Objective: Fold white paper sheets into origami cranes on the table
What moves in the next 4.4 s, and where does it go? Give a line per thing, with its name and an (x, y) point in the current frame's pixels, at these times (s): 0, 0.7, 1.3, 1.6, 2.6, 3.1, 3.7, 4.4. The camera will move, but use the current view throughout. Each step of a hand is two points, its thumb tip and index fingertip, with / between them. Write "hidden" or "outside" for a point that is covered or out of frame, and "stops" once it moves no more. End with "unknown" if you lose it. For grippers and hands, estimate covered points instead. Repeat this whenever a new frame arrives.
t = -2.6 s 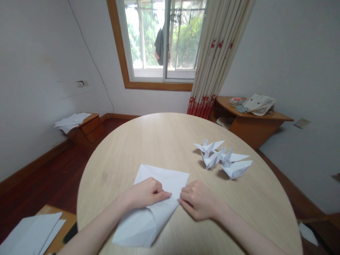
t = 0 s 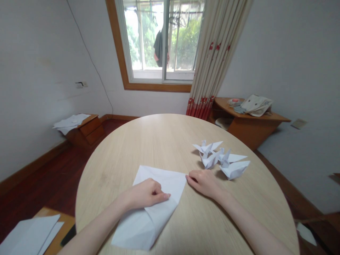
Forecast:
white folded paper sheet: (149, 206) (150, 205) (149, 206) (154, 209) (156, 204) (157, 199) (162, 181) (169, 173)
left hand: (170, 196)/(151, 199) (166, 188)/(164, 197) (162, 204)/(160, 197) (165, 205)/(160, 197) (164, 195)/(159, 190) (164, 190)/(158, 185) (160, 179)/(157, 176) (166, 207)/(163, 183)
right hand: (188, 176)/(193, 185) (177, 199)/(176, 189) (172, 196)/(168, 193) (172, 194)/(176, 198) (176, 200)/(174, 194) (178, 202)/(175, 198) (172, 219)/(164, 200) (175, 220)/(167, 188)

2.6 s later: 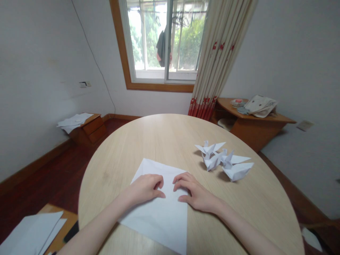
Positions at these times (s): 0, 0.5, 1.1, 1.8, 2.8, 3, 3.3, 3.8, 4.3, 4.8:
white folded paper sheet: (158, 204) (158, 199) (163, 181) (171, 173) (171, 169) (172, 169) (174, 170) (171, 171) (170, 178) (170, 182)
left hand: (165, 194)/(160, 190) (165, 190)/(160, 185) (161, 178)/(158, 176) (168, 207)/(165, 183) (166, 183)/(162, 187) (166, 183)/(161, 186) (166, 184)/(161, 187) (171, 187)/(165, 190) (169, 192)/(169, 187) (168, 197)/(169, 182)
right hand: (178, 200)/(175, 194) (180, 203)/(177, 199) (174, 219)/(166, 199) (176, 220)/(169, 187) (182, 181)/(181, 187) (184, 176)/(189, 182) (187, 170)/(193, 176) (182, 178)/(179, 172) (184, 178)/(179, 180) (181, 181)/(177, 182)

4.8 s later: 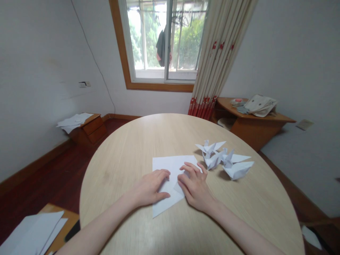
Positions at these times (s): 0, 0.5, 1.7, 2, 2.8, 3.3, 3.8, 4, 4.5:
white folded paper sheet: (171, 181) (170, 183) (169, 185) (170, 185) (169, 185) (166, 177) stops
left hand: (168, 196)/(170, 181) (169, 206)/(169, 189) (167, 206)/(179, 196) (167, 205)/(180, 195) (168, 206)/(179, 194) (169, 191)/(175, 183) stops
right hand: (181, 180)/(178, 181) (181, 181)/(178, 182) (181, 180)/(177, 182) (181, 181)/(176, 181) (179, 180)/(173, 178) (181, 175)/(185, 179) (179, 182)/(183, 187) (178, 186)/(181, 191) (176, 199)/(182, 204)

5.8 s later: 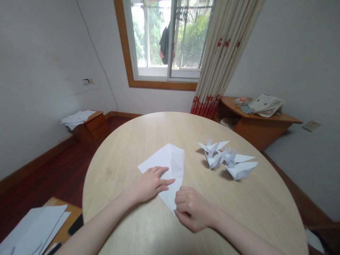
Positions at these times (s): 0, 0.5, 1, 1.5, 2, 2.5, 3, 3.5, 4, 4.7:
white folded paper sheet: (167, 175) (167, 175) (166, 174) (168, 174) (167, 172) (167, 171) (166, 170) (165, 169) (165, 167) (163, 172)
left hand: (168, 187)/(176, 181) (168, 188)/(176, 182) (166, 185)/(170, 177) (165, 179)/(167, 177) (165, 182)/(168, 176) (168, 196)/(171, 177) (164, 202)/(173, 179) (166, 194)/(166, 193) (157, 183)/(161, 187) (162, 173)/(156, 180)
right hand: (175, 210)/(185, 219) (181, 178)/(177, 178) (185, 179)/(171, 173) (190, 177)/(182, 179) (181, 180)/(177, 174) (181, 182)/(176, 172) (189, 183)/(173, 179) (176, 198)/(172, 187) (180, 184)/(173, 179) (182, 178)/(183, 184)

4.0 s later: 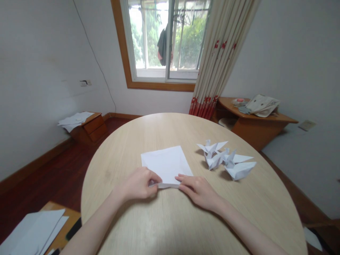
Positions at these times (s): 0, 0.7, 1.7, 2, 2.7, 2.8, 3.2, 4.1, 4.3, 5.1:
white folded paper sheet: (165, 169) (163, 174) (158, 183) (158, 185) (156, 195) stops
left hand: (157, 185)/(161, 189) (162, 174)/(156, 182) (158, 188)/(174, 192) (162, 189)/(175, 190) (171, 198)/(178, 198) (172, 198)/(178, 199) (172, 199)/(179, 196) (174, 198)/(178, 193) (173, 195)/(176, 191) (172, 198)/(175, 190)
right hand: (180, 186)/(173, 181) (182, 180)/(183, 186) (181, 186)/(179, 188) (181, 186)/(180, 187) (180, 189)/(181, 191) (180, 189)/(182, 191) (180, 188)/(181, 191) (182, 184)/(180, 184) (181, 186)/(182, 189) (181, 194)/(185, 202)

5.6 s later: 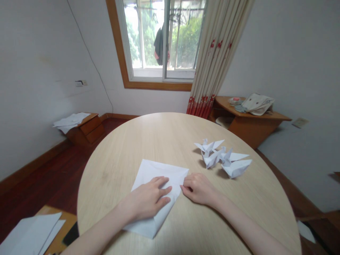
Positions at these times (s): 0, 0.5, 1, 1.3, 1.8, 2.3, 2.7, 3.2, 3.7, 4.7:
white folded paper sheet: (154, 196) (153, 196) (153, 196) (153, 196) (154, 194) (154, 190) (156, 184) (157, 180) (162, 166) (166, 171)
left hand: (170, 199)/(173, 190) (169, 198)/(173, 190) (169, 198)/(173, 190) (169, 198)/(173, 190) (168, 196)/(173, 191) (168, 195)/(167, 185) (168, 189)/(163, 184) (166, 183)/(168, 179) (163, 180)/(170, 180) (163, 187)/(165, 170)
right hand: (183, 185)/(188, 194) (187, 176)/(192, 185) (190, 170)/(194, 178) (191, 168)/(194, 176) (184, 174)/(185, 179) (176, 187)/(177, 181) (177, 183)/(176, 178) (178, 183)/(178, 178) (184, 183)/(177, 181) (193, 191)/(176, 181)

